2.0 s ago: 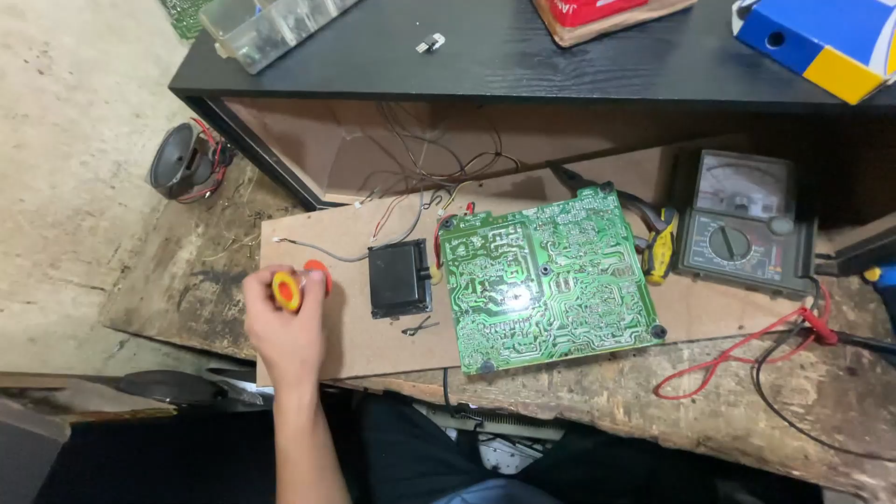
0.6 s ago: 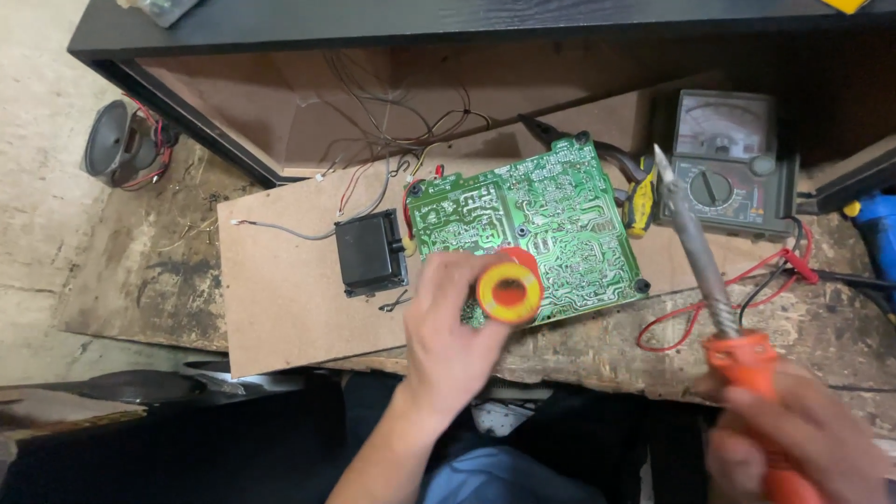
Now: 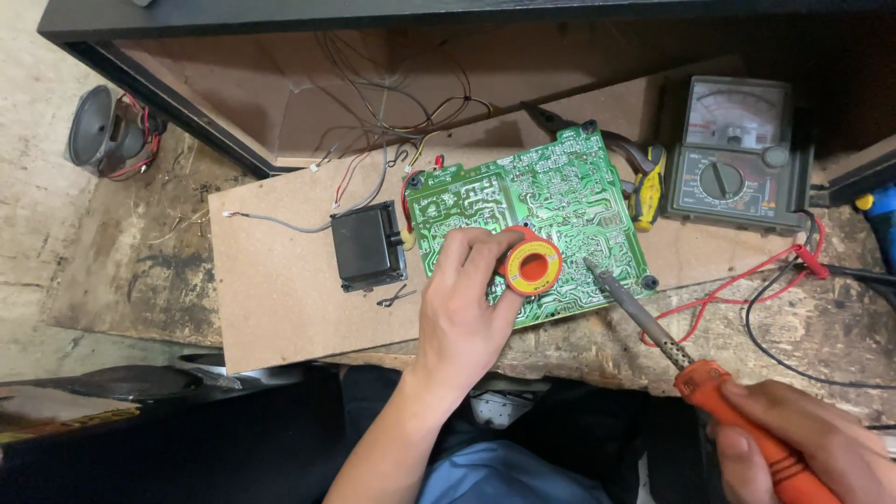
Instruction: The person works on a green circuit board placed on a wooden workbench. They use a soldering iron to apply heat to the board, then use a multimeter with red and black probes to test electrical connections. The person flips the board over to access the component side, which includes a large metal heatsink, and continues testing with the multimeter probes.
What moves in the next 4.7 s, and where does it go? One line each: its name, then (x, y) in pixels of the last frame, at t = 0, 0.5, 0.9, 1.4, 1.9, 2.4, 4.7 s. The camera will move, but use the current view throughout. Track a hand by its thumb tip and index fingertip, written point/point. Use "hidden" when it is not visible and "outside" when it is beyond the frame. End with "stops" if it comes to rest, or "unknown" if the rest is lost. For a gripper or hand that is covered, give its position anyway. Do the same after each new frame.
orange and yellow solder spool: (531, 265) (536, 268) (541, 269) (542, 267) (549, 265) (547, 261) (259, 256)
orange-handled soldering iron: (703, 382) (694, 378) (694, 378) (694, 377) (693, 378) (707, 379) outside
left hand: (522, 270)/(517, 239) (529, 274)/(525, 241) (533, 273)/(526, 240) (533, 272)/(527, 238) (539, 271)/(533, 236) (541, 269)/(535, 233) (287, 251)/(242, 268)
right hand: (731, 421)/(736, 379) (716, 414)/(723, 377) (716, 414)/(717, 376) (713, 414)/(716, 376) (716, 414)/(713, 375) (741, 422)/(727, 372) outside

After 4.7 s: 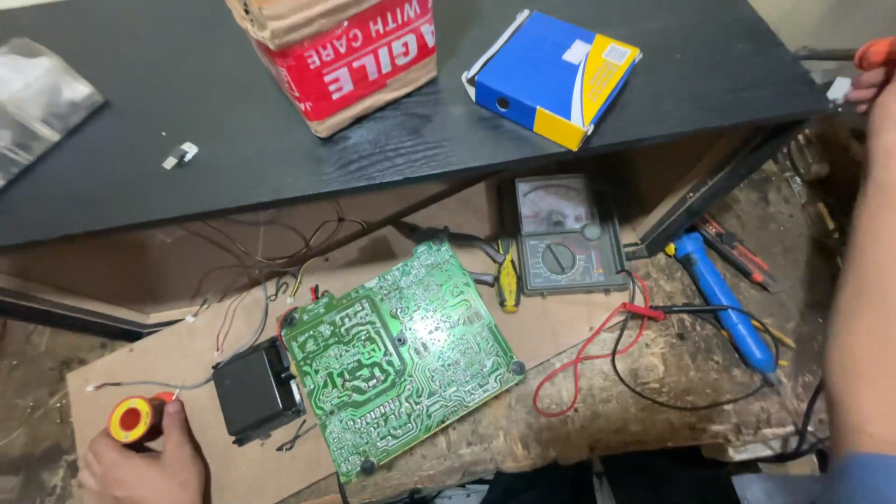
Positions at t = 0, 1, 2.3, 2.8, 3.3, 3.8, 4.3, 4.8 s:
red multimeter probe: (644, 311) (676, 360) outside (388, 433) (401, 408) stops
black multimeter probe: (686, 308) (686, 308) hidden (530, 339) (507, 347) stops
left hand: (176, 404)/(121, 438) outside outside (409, 416)/(406, 403) (421, 399)/(416, 385) stops
right hand: (893, 43)/(871, 63) (690, 378)/(670, 361) unknown

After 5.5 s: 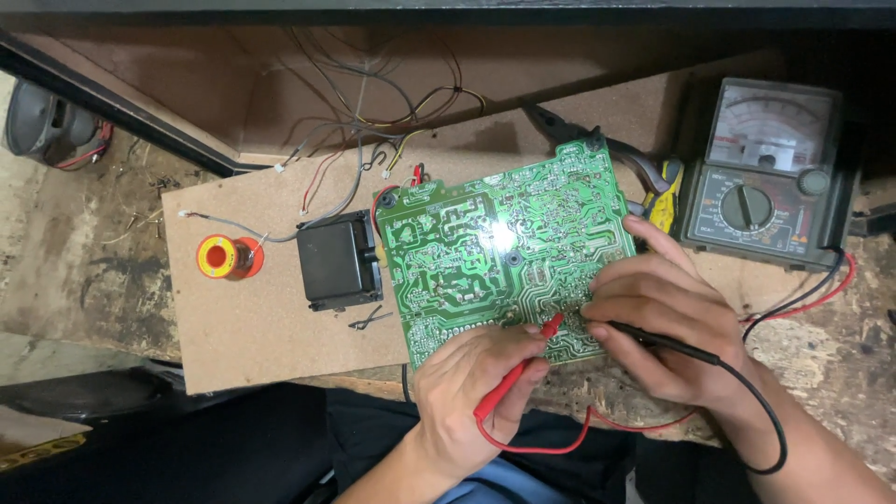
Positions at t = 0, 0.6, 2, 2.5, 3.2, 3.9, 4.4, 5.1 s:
red multimeter probe: (515, 371) (515, 369) (511, 371) (512, 371) (516, 371) (522, 375) (539, 446) (786, 157)
black multimeter probe: (661, 343) (657, 347) (666, 341) (673, 336) (675, 331) (665, 327) (640, 405) (790, 208)
left hand: (538, 363)/(542, 346) (537, 362)/(542, 346) (538, 366)/(536, 345) (536, 366)/(537, 349) (536, 366)/(542, 346) (546, 367)/(549, 349) (578, 425)/(573, 406) (506, 375)/(494, 316)
right hand: (588, 327)/(584, 318) (585, 328)/(584, 321) (594, 328)/(590, 328) (598, 323)/(593, 323) (603, 318)/(598, 318) (601, 321)/(597, 314) (578, 389)/(547, 347) (865, 201)/(883, 113)

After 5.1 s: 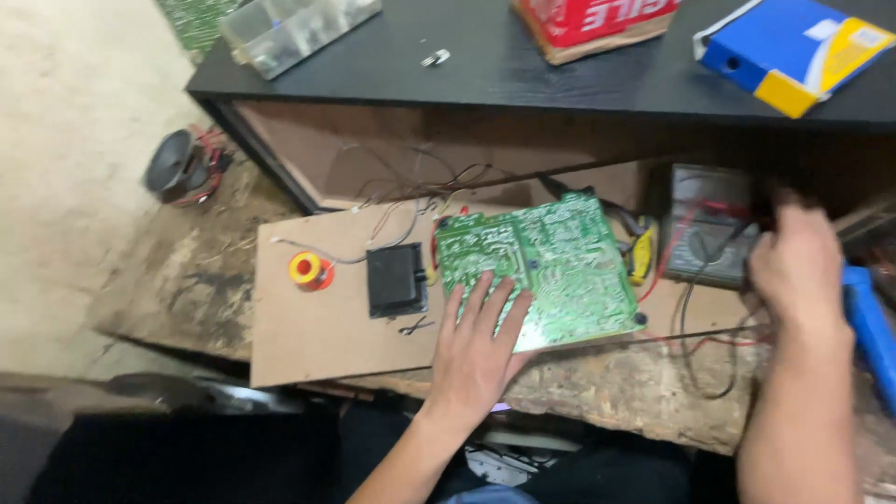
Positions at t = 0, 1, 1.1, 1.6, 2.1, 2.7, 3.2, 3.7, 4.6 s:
black multimeter probe: (728, 242) (746, 279) stops
green circuit board with heatsinks: (538, 276) (496, 248) (503, 265) (583, 372) (606, 385) (572, 295) (578, 258) (533, 249) (521, 240)
dark long-nose pliers: (598, 204) (608, 201) (609, 200) (606, 178) stops
gray analog multimeter: (711, 224) (735, 234) (741, 231) stops
red wires with white plug: hidden hidden hidden (440, 279) (440, 279) (448, 265) (414, 243) (418, 345) (442, 360)
left hand: (531, 354)/(526, 295) (406, 309)/(414, 282) (407, 319)/(417, 294) (556, 460)/(552, 443) (532, 469)/(535, 435) (427, 253)/(434, 242) (417, 257)/(423, 256) (434, 334)/(431, 346) (479, 346)/(474, 316)
right hand: (777, 238)/(776, 183) (579, 252)/(583, 213) (604, 227)/(594, 196) (677, 318)/(644, 312) (664, 356)/(630, 320) (600, 372)/(586, 344) (594, 335)/(545, 308) (491, 303)/(485, 300) (600, 141)/(599, 109)

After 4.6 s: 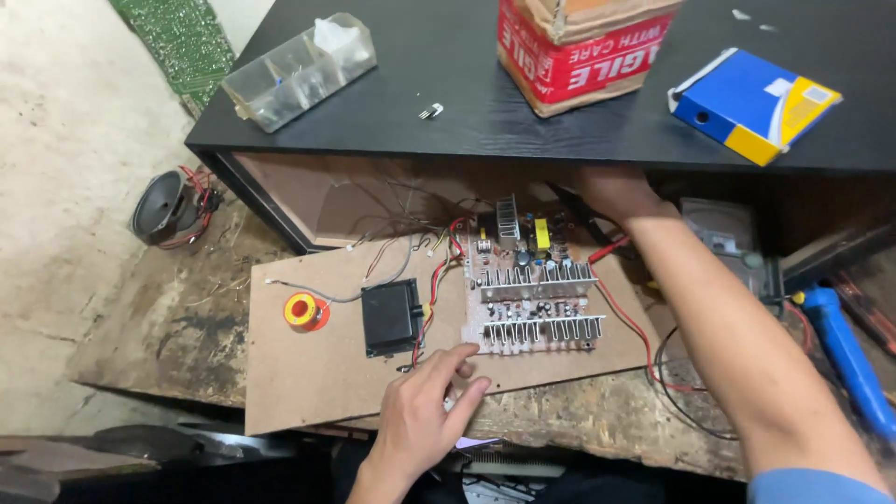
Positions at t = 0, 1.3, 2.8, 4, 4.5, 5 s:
red multimeter probe: (610, 249) (610, 249) (610, 249) (610, 249) (610, 249) (677, 223)
thin red and black wire: hidden hidden (543, 264) (561, 251) (554, 253) (549, 258)
left hand: (483, 382)/(476, 352) (480, 349)/(467, 310) (475, 345)/(469, 305) (473, 342)/(466, 305) (476, 335)/(465, 304) (452, 346)/(449, 325)
right hand: (582, 172)/(579, 143) (646, 226)/(637, 233) (567, 289)/(568, 278) (568, 296)/(573, 290) (557, 300)/(575, 303) (585, 279)/(606, 234)

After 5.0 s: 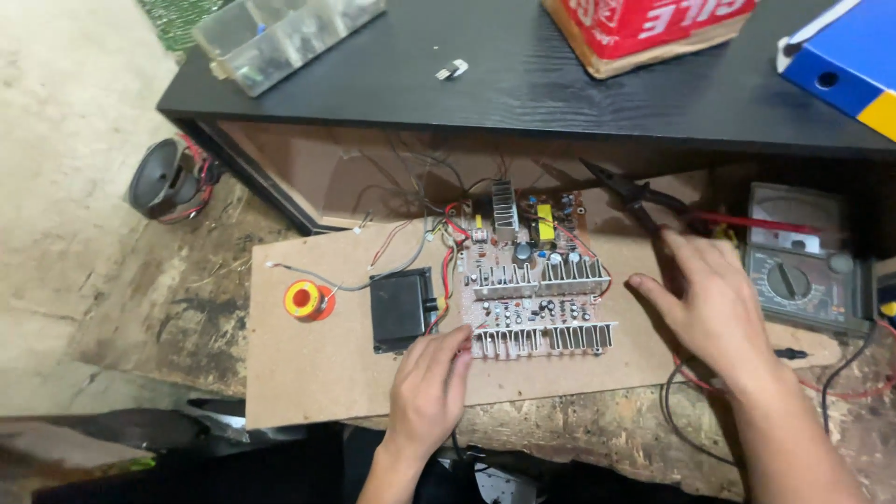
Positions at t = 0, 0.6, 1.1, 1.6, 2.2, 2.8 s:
red multimeter probe: (759, 223) (787, 230) stops
green circuit board with heatsinks: (535, 277) (538, 283) (549, 284) (550, 227) (574, 288) (564, 258)
thin red and black wire: (591, 256) (589, 231) (679, 264) (698, 227) (705, 233) (658, 203)
left hand: (471, 355)/(469, 332) (512, 367)/(496, 324) (505, 281)/(499, 282) (498, 178)/(498, 193) (460, 279)/(476, 291) (472, 251)/(472, 267)
right hand: (634, 285)/(665, 232) (617, 203)/(628, 185) (715, 221)/(704, 171) (633, 270)/(641, 187) (664, 228)/(618, 238) (656, 224)/(669, 229)

